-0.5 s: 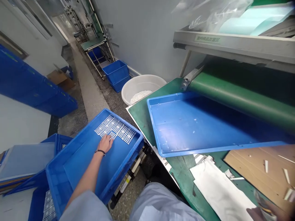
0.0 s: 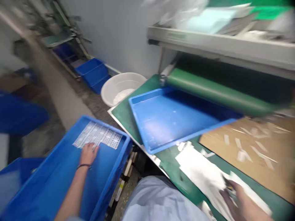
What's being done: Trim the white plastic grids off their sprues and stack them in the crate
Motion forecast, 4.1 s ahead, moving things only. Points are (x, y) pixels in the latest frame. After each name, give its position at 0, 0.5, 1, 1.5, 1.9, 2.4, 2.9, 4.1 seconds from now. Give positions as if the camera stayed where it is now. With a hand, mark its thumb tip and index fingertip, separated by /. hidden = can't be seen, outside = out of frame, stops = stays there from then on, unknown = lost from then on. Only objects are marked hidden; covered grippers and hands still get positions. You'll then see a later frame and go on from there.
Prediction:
white plastic sprue stick: (210, 155) (210, 155) (214, 153) (203, 137) (203, 136) (203, 135) hidden hidden
small bunch of white sprue sticks: (242, 156) (242, 156) (248, 151) (245, 147) (241, 148) hidden hidden hidden
left hand: (97, 147)/(95, 146) (187, 154)/(187, 150) (216, 157)/(213, 155) (206, 139)/(203, 136) (206, 139)/(205, 138) (204, 139)/(202, 138) outside (261, 133)/(254, 132)

